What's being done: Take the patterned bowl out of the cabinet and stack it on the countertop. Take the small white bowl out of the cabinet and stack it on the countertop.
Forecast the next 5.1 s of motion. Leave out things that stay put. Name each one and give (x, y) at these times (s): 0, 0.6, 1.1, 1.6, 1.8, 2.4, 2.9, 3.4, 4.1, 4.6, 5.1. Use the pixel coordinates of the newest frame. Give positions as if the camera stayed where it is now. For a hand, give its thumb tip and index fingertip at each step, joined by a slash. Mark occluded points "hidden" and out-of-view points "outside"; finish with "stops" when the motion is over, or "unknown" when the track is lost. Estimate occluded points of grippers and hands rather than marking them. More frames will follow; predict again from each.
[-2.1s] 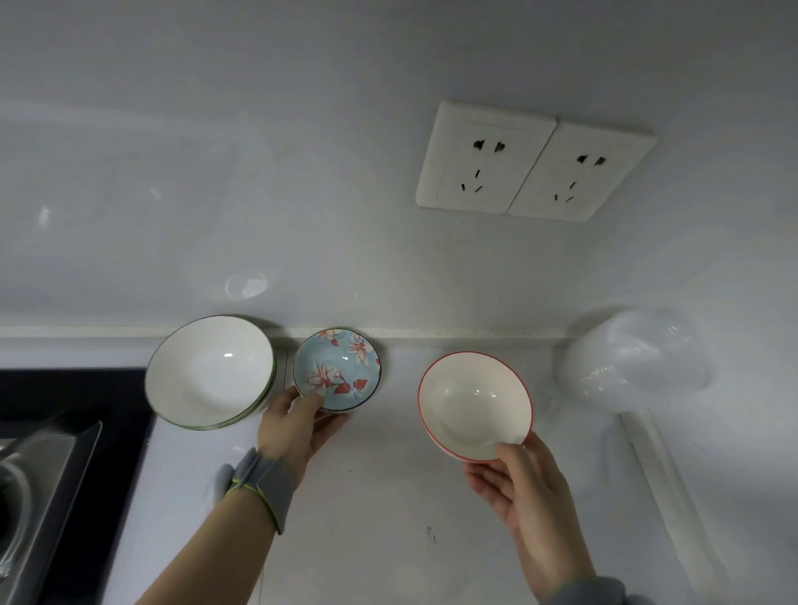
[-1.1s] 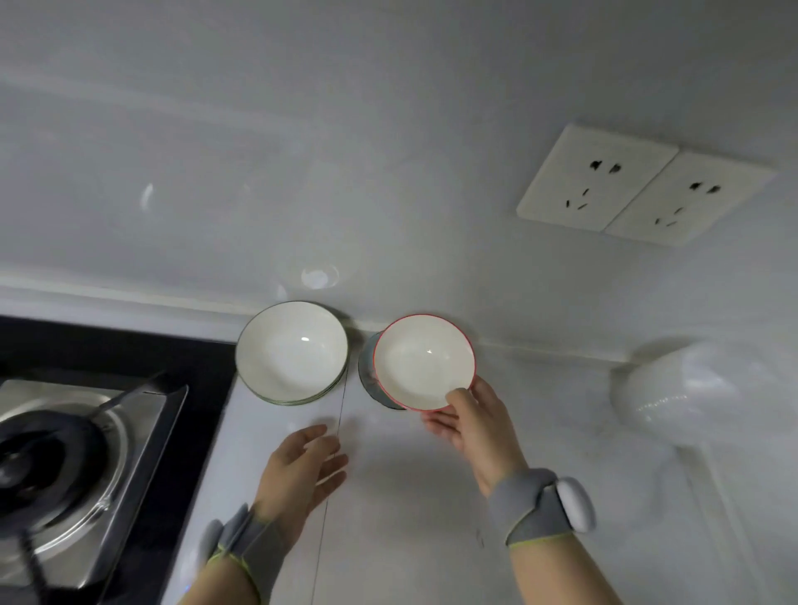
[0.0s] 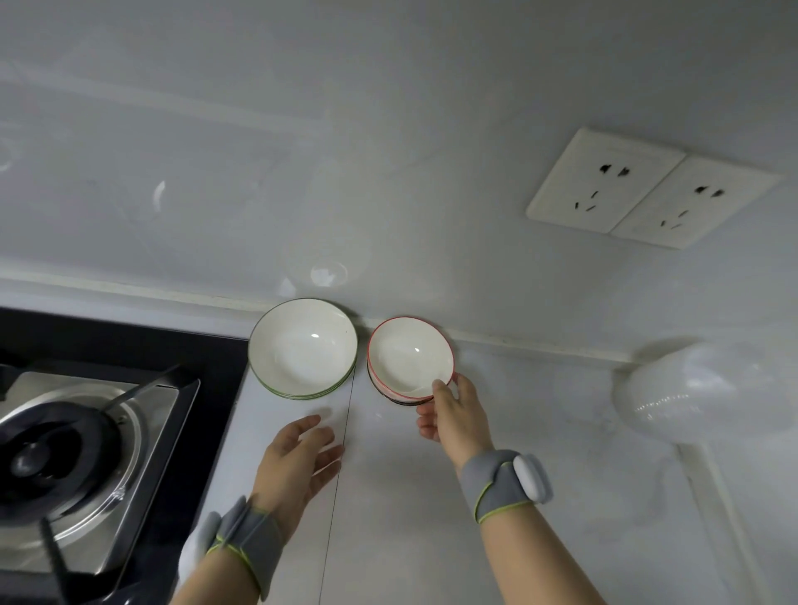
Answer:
left hand: (327, 431)/(328, 418) (290, 529)/(292, 487) outside unknown
right hand: (436, 385)/(439, 371) (461, 519)/(467, 488) outside outside outside unknown

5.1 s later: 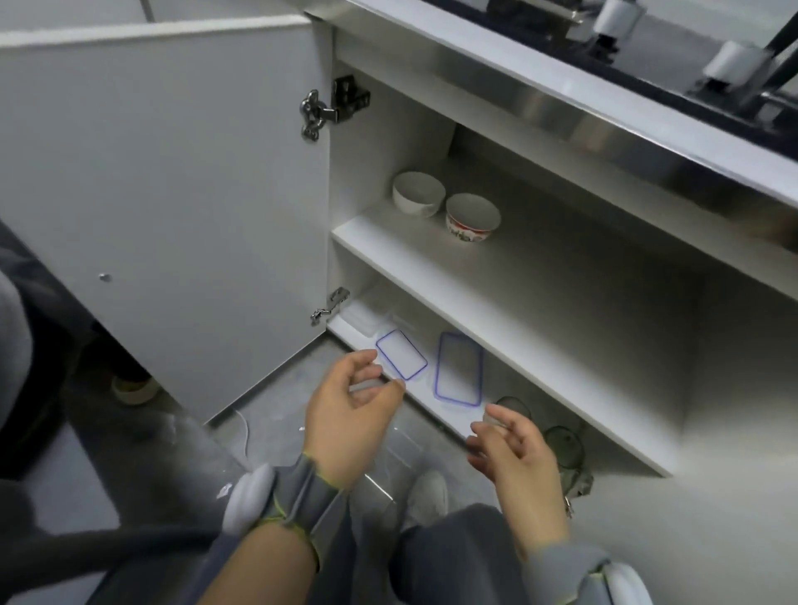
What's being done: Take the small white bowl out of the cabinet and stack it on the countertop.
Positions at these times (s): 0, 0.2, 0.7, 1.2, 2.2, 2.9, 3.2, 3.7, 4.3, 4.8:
white bowl with red patterned outside: (473, 217) (473, 217) (473, 217) (473, 217) (473, 264) (476, 254) (482, 257) (479, 250) stops
left hand: (397, 380)/(381, 352) (409, 344)/(396, 321) (414, 284)/(402, 265) (419, 289)/(408, 271) (411, 279)/(402, 263) (416, 229)/(407, 228) (430, 210)/(402, 212) (421, 193)/(401, 211) (414, 205)/(414, 224) (418, 212)/(412, 222)
right hand: (478, 430)/(480, 409) (466, 384)/(470, 368) (452, 289)/(456, 286) (461, 243)/(465, 256) (475, 286)/(467, 282) (479, 279)/(476, 272) (480, 281)/(476, 275) (480, 275)/(476, 269) stops

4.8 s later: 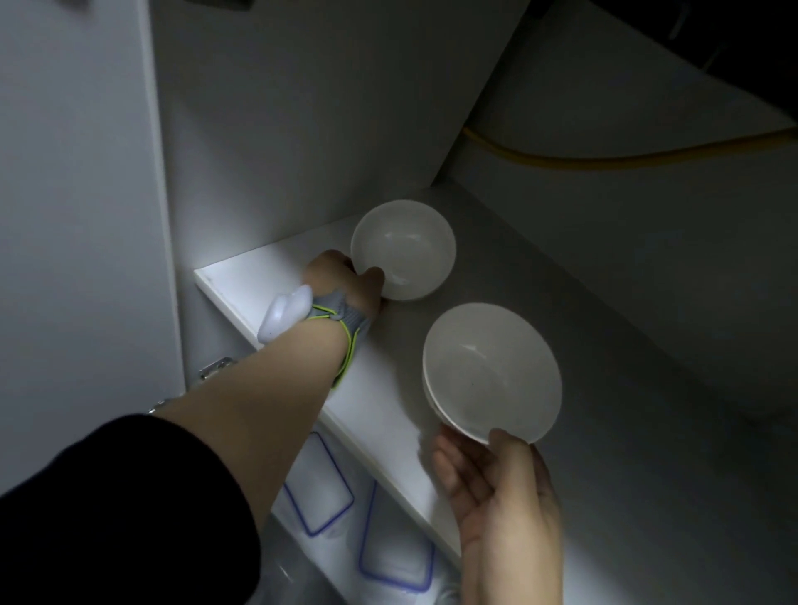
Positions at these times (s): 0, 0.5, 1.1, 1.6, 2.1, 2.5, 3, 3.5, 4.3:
white bowl with red patterned outside: (491, 374) (580, 432) hidden hidden hidden hidden hidden hidden hidden
small white bowl: (403, 250) (332, 340) hidden hidden hidden hidden hidden hidden hidden
left hand: (378, 262)/(364, 276) (283, 370)/(269, 348) unknown
right hand: (488, 427)/(480, 405) (552, 480)/(522, 458) unknown

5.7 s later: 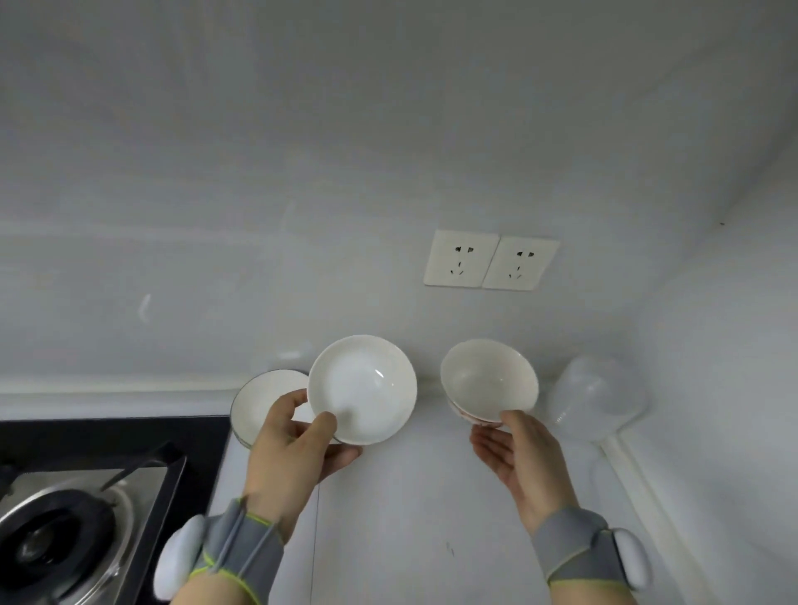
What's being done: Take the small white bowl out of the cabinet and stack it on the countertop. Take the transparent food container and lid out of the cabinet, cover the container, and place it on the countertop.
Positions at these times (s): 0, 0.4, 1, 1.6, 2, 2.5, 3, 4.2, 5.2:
white bowl with red patterned outside: (489, 380) (468, 398) (440, 407) (439, 425) stops
small white bowl: (362, 389) (357, 412) (350, 413) (364, 412) (418, 394) (436, 401) (438, 406) (440, 395) (440, 395)
left hand: (331, 418)/(328, 390) (337, 431)/(336, 407) (334, 431)/(332, 405) (349, 428)/(346, 404) (404, 407)/(397, 394) (420, 412)/(420, 398) (431, 406)/(410, 391) outside unknown
right hand: (499, 417)/(489, 415) (475, 427)/(468, 426) (446, 433)/(438, 429) (447, 436)/(446, 436) (504, 471)/(502, 464) (508, 462)/(507, 454) (510, 453)/(507, 444) outside unknown

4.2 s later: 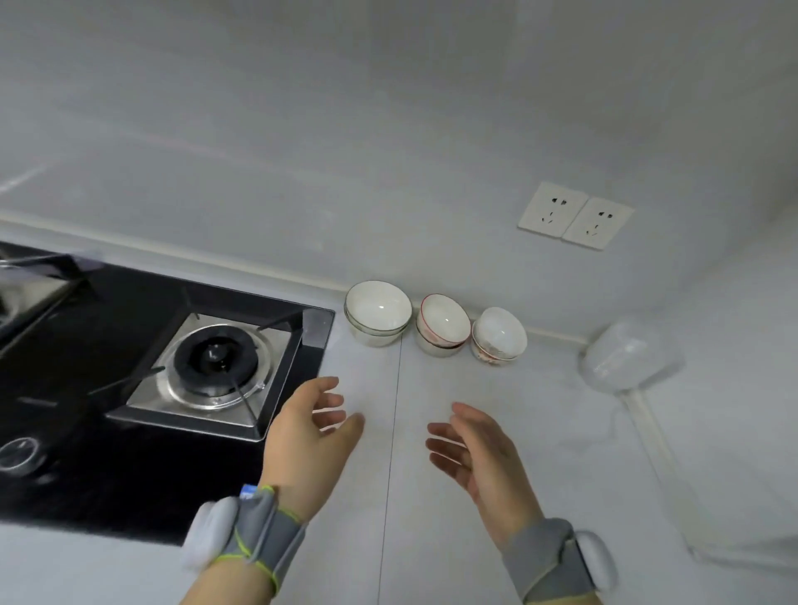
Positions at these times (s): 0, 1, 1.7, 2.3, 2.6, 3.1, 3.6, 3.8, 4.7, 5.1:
left hand: (354, 414)/(341, 379) outside outside outside outside outside outside outside outside outside
right hand: (452, 419)/(445, 406) outside outside outside outside outside outside outside outside outside

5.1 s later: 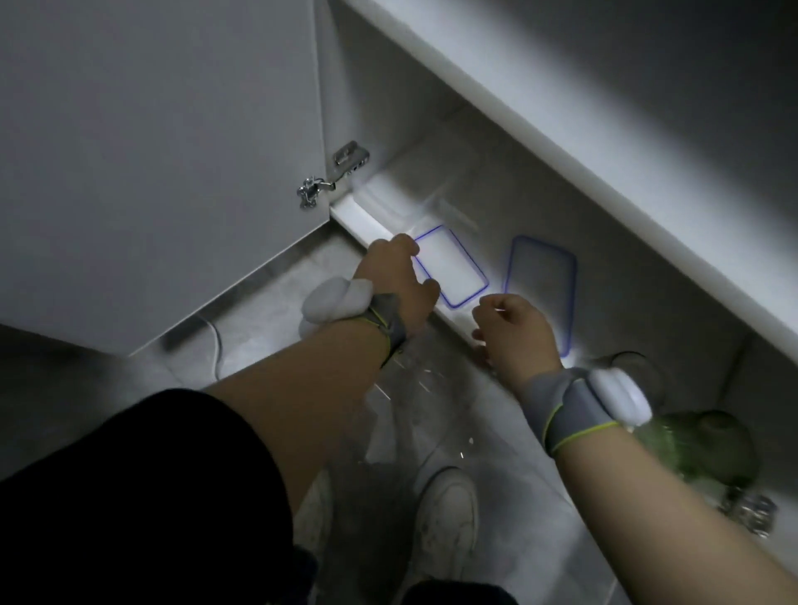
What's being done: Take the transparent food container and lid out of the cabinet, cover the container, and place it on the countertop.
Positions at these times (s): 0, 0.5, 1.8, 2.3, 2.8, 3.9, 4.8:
large clear food container: (411, 178) (411, 178) (391, 219) (379, 227) (373, 235) hidden hidden
small clear food container: (480, 200) (480, 200) (480, 200) (485, 202) (492, 219) hidden hidden
left hand: (432, 273)/(415, 242) (425, 269)/(406, 222) (389, 264)/(386, 262) (380, 270)/(375, 268) (376, 278)/(371, 277) unknown
right hand: (470, 305)/(470, 303) (456, 333)/(452, 326) (473, 254)/(485, 225) (464, 241)/(475, 221) (500, 252)/(500, 249) unknown

